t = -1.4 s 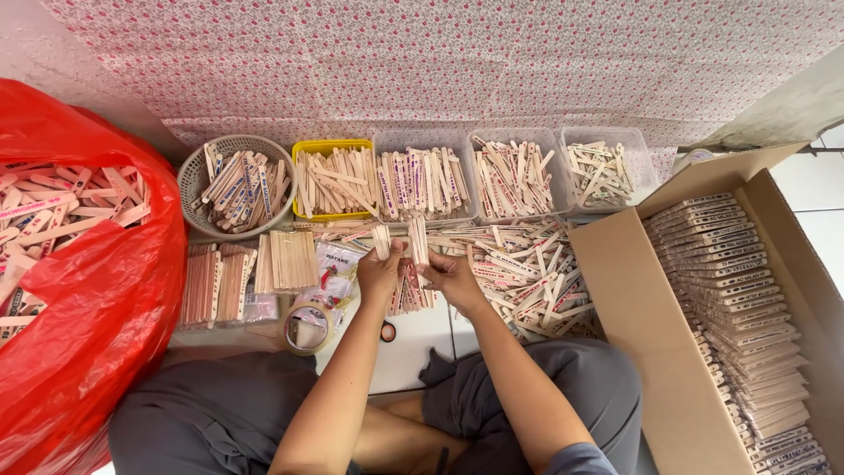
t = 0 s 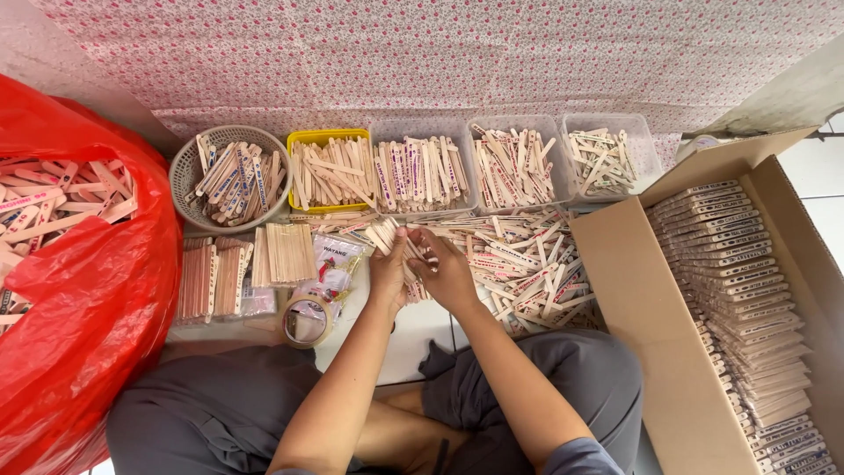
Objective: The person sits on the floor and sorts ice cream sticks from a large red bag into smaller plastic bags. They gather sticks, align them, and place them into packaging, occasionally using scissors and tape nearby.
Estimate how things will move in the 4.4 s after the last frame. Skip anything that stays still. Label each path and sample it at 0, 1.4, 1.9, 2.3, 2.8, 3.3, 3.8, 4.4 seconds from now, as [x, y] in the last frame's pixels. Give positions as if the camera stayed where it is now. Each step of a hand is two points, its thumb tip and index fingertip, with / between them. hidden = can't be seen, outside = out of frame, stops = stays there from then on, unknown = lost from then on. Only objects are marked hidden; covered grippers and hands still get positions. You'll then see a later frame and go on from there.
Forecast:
bundle of wooden ice cream sticks: [392, 241] [399, 241] [299, 227] [326, 243] [394, 256] [394, 258] [393, 252] [390, 251]
left hand: [400, 228]/[407, 229] [413, 247]/[404, 249] [298, 203]/[307, 208] [326, 216]/[339, 221] [399, 241]/[410, 248] [401, 244]/[414, 245] [391, 237]/[410, 235] [377, 237]/[393, 239]
right hand: [411, 260]/[421, 229] [443, 243]/[441, 247] [389, 256]/[380, 248] [358, 250]/[354, 233] [403, 280]/[406, 266] [398, 282]/[400, 268] [395, 277]/[399, 262] [403, 276]/[406, 262]

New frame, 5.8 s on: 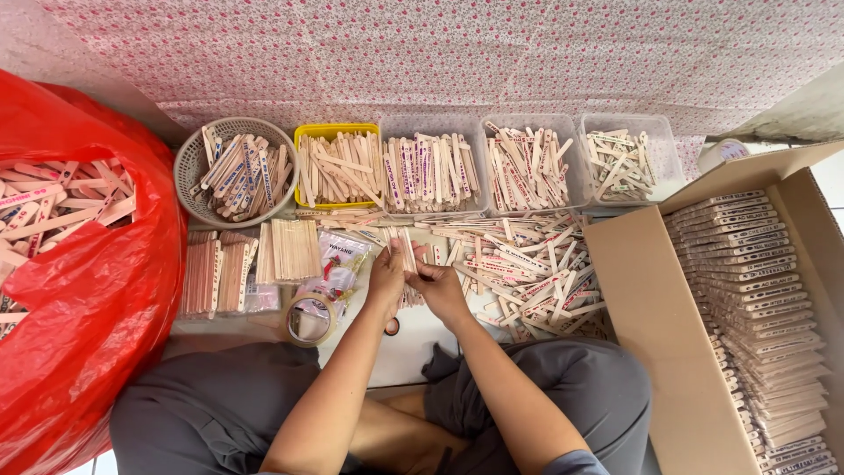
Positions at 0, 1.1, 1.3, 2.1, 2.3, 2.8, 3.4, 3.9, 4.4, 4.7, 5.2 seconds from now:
bundle of wooden ice cream sticks: [401, 251] [414, 263] [418, 268] [417, 264] [431, 277] [435, 275] [422, 271] [394, 247] [369, 248] [386, 253] [387, 258]
left hand: [396, 236]/[416, 242] [427, 249]/[429, 249] [432, 256]/[433, 260] [431, 249]/[437, 258] [451, 273]/[452, 281] [450, 280]/[448, 285] [446, 289]/[443, 274] [408, 246]/[410, 247] [382, 241]/[380, 248] [398, 266]/[384, 264] [408, 270]/[393, 270]
right hand: [403, 276]/[406, 260] [409, 330]/[436, 225] [402, 330]/[430, 222] [422, 313]/[444, 213] [428, 249]/[427, 235] [430, 244]/[425, 235] [429, 248]/[428, 238] [429, 262]/[431, 254] [411, 274]/[423, 265] [406, 275]/[419, 267] [417, 274]/[427, 256]

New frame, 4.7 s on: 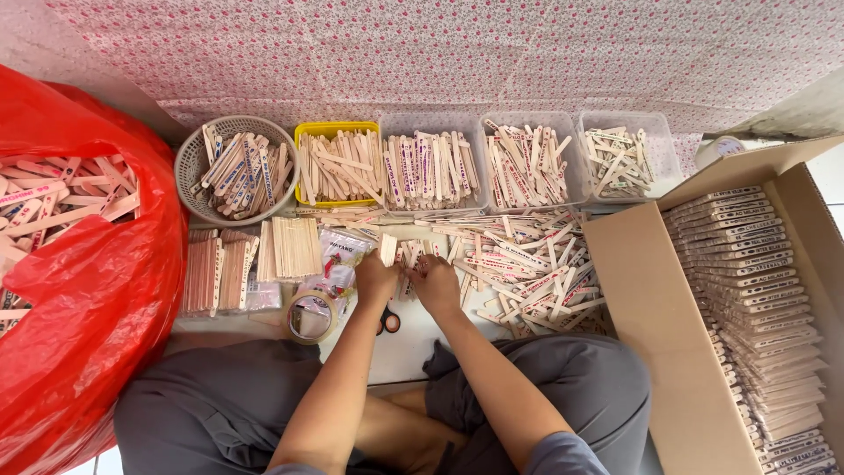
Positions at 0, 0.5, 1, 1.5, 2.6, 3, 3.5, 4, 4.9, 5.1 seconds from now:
bundle of wooden ice cream sticks: [388, 251] [389, 255] [388, 243] [392, 241] [395, 241] [402, 244] [400, 251] [410, 259] [380, 249] [381, 250]
left hand: [400, 264]/[386, 262] [410, 267]/[395, 267] [405, 239]/[400, 249] [406, 235]/[407, 241] [411, 236]/[411, 240] [419, 240]/[417, 240] [415, 231]/[411, 232] [428, 247]/[425, 250] [394, 239]/[388, 242] [385, 240]/[381, 244]
right hand: [408, 272]/[421, 264] [419, 272]/[428, 253] [436, 251]/[430, 253] [426, 250]/[415, 241] [422, 256]/[419, 248] [431, 250]/[431, 241] [407, 314]/[423, 222] [399, 317]/[436, 212] [421, 266]/[429, 258] [423, 265]/[427, 259]

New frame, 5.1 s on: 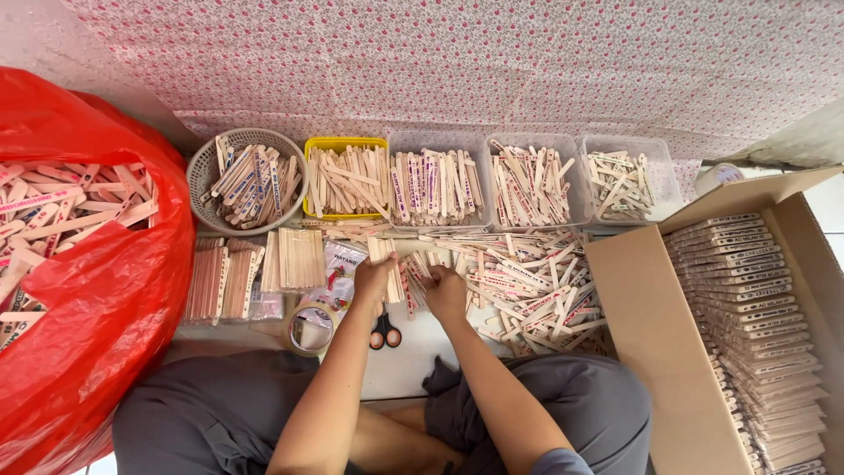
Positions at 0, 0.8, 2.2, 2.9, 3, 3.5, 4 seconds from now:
bundle of wooden ice cream sticks: [384, 263] [400, 253] stops
left hand: [388, 253]/[384, 257] [422, 251]/[414, 250] [416, 252]/[408, 248] [424, 250]/[414, 244] stops
right hand: [425, 279]/[429, 273] [425, 270]/[424, 259] [422, 272]/[424, 250] [425, 268]/[431, 252] [429, 266]/[435, 251] [435, 261]/[443, 245] [432, 262]/[436, 251]

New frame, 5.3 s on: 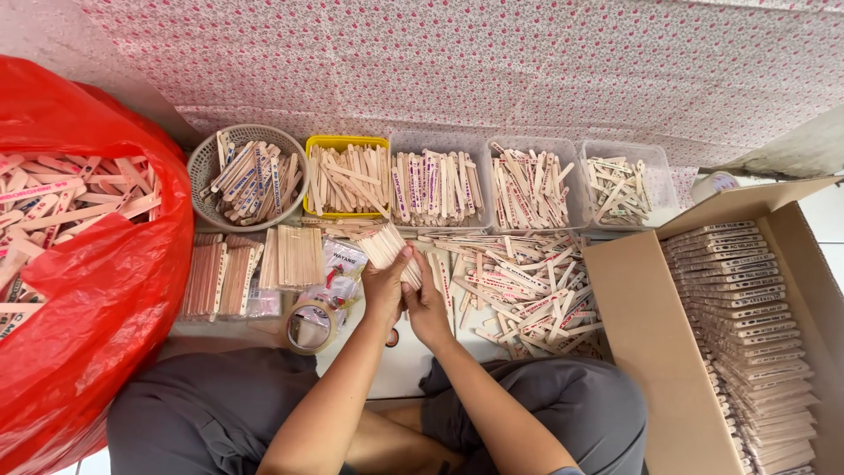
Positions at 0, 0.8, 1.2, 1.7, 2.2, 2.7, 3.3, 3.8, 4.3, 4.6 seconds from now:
bundle of wooden ice cream sticks: [389, 253] [397, 256] [400, 257] [407, 264] [411, 263] [444, 266] [472, 256] [474, 256] [435, 277] [412, 300]
left hand: [413, 249]/[401, 243] [413, 248]/[403, 242] [419, 261]/[414, 258] [420, 249]/[416, 244] [408, 243]/[398, 238] [436, 249]/[435, 248] [355, 290]/[358, 293] [334, 262]/[328, 258] [350, 246]/[348, 256] [346, 249]/[341, 262]
right hand: [403, 285]/[413, 247] [418, 274]/[432, 254] [425, 261]/[435, 251] [435, 252]/[436, 253] [434, 259]/[452, 242] [468, 247]/[469, 255] [505, 241]/[505, 252] [507, 242]/[506, 250] [465, 254]/[462, 261] [434, 265]/[436, 274]

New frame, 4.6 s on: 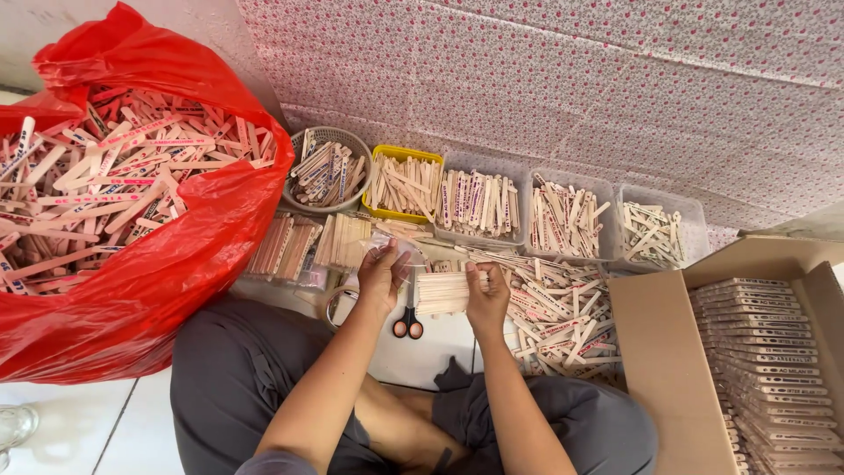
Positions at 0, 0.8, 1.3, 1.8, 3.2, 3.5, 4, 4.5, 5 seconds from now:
bundle of wooden ice cream sticks: [446, 292] [490, 267] [490, 265] [501, 260] [490, 264] [488, 263] [495, 260] [457, 252] [444, 247]
small clear plastic bag: [398, 255] [431, 261] [436, 264] [436, 262] [454, 235] [460, 217] [472, 245] [451, 248] [444, 247]
left hand: [395, 239]/[388, 250] [419, 252]/[424, 259] [423, 253]/[428, 256] [422, 259]/[431, 261] [480, 251]/[472, 229] [478, 253]/[475, 239] [497, 271]/[498, 270] [476, 241]/[455, 235] [466, 245]/[448, 244]
right hand: [470, 264]/[470, 272] [522, 266]/[520, 273] [520, 263]/[518, 269] [534, 256]/[532, 263] [520, 273]/[512, 278] [515, 272]/[511, 277] [532, 262]/[526, 265] [489, 252]/[485, 245] [458, 278]/[470, 243]

